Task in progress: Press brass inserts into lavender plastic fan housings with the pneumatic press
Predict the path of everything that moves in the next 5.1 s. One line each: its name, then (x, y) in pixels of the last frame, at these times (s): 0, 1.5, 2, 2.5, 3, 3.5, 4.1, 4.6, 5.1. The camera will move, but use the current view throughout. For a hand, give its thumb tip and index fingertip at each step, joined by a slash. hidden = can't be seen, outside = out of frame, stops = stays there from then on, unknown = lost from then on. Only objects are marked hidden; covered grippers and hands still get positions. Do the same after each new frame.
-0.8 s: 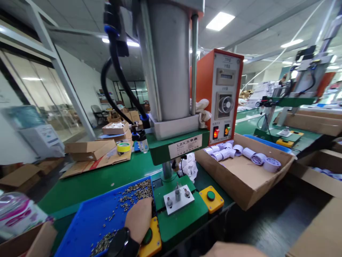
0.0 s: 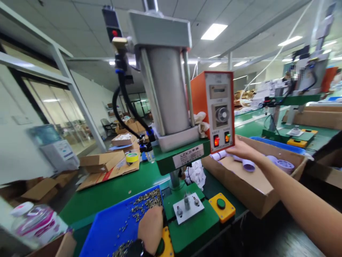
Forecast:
left hand: (160, 212)/(164, 217) (157, 230)/(161, 230) unknown
right hand: (222, 146)/(226, 140) (189, 205)/(187, 180) (225, 211)/(221, 206) (212, 208)/(208, 197) (182, 203)/(183, 179) (181, 205)/(183, 183) (189, 205)/(189, 186) (223, 214)/(220, 207) (223, 211)/(220, 203)

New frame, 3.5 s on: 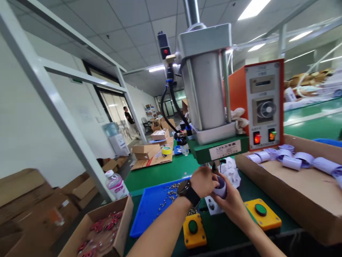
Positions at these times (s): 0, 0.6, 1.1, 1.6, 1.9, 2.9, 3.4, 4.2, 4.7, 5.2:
lavender plastic fan housing: outside outside outside outside outside outside (297, 176) (239, 168) (217, 180) (217, 185)
right hand: (212, 192)/(214, 174) (220, 194)/(220, 177) (259, 212)/(256, 205) (259, 210)/(255, 201) (239, 199)/(235, 190) unknown

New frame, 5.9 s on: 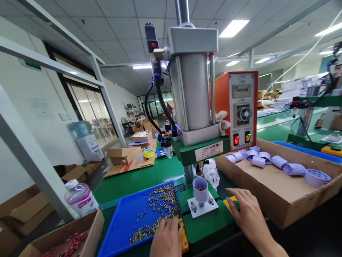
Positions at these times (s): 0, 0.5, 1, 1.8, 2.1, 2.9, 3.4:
right hand: (224, 199)/(222, 192) (238, 212)/(234, 204) (236, 204)/(233, 198) (196, 194)/(195, 175) (198, 194)/(196, 176) (237, 211)/(233, 204) (237, 210)/(233, 205)

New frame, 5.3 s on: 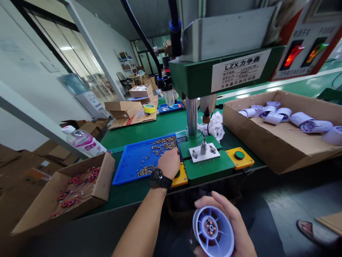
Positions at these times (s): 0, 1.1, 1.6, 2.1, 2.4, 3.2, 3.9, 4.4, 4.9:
lavender plastic fan housing: (335, 136) (335, 136) (323, 130) (311, 83) (216, 126) (200, 140) (198, 140) (197, 138) (199, 137)
left hand: (177, 155)/(179, 156) (175, 151)/(177, 153) (171, 150)/(175, 154) (172, 153)/(175, 155) (171, 154)/(174, 156) (170, 155)/(174, 155) unknown
right hand: (197, 247)/(214, 196) (223, 199)/(215, 192) (304, 109)/(312, 107) (282, 97)/(285, 90) (212, 130)/(211, 122) (194, 148)/(195, 141) (230, 161)/(231, 151) (199, 144)/(207, 122) (196, 144)/(201, 123)

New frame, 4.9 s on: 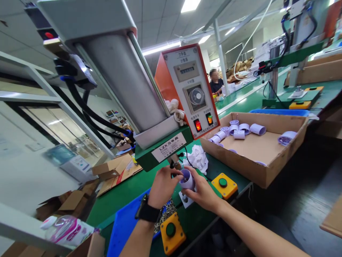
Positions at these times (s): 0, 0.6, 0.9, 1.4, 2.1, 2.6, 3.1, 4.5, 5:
left hand: (181, 175)/(183, 176) (184, 177)/(184, 178) (187, 180)/(186, 179) (176, 204)/(178, 197) (179, 245)/(181, 231) (167, 218)/(170, 213) (171, 210)/(175, 209) (173, 208)/(177, 207) (167, 208)/(174, 203)
right hand: (184, 191)/(183, 168) (185, 192)/(182, 170) (197, 187)/(193, 170) (220, 187)/(216, 184) (223, 190)/(222, 187) (224, 191)/(222, 182) (203, 189)/(203, 170) outside/(213, 256) (217, 130)/(219, 129)

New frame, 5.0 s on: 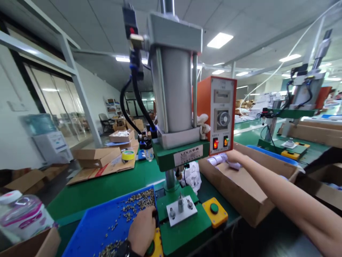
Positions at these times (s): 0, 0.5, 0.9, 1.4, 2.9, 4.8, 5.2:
lavender plastic fan housing: (234, 163) (211, 175) (185, 189) (183, 192) (183, 192) (183, 197) (183, 197)
left hand: (151, 220)/(158, 217) (153, 222)/(158, 222) (154, 223)/(158, 223) (154, 222)/(158, 224) (154, 220)/(157, 222) outside (158, 215)/(162, 214)
right hand: (221, 154)/(222, 153) (218, 159)/(217, 155) (185, 189)/(183, 179) (183, 196)/(181, 182) (181, 200)/(181, 187) (219, 221)/(215, 215) (198, 206)/(202, 184)

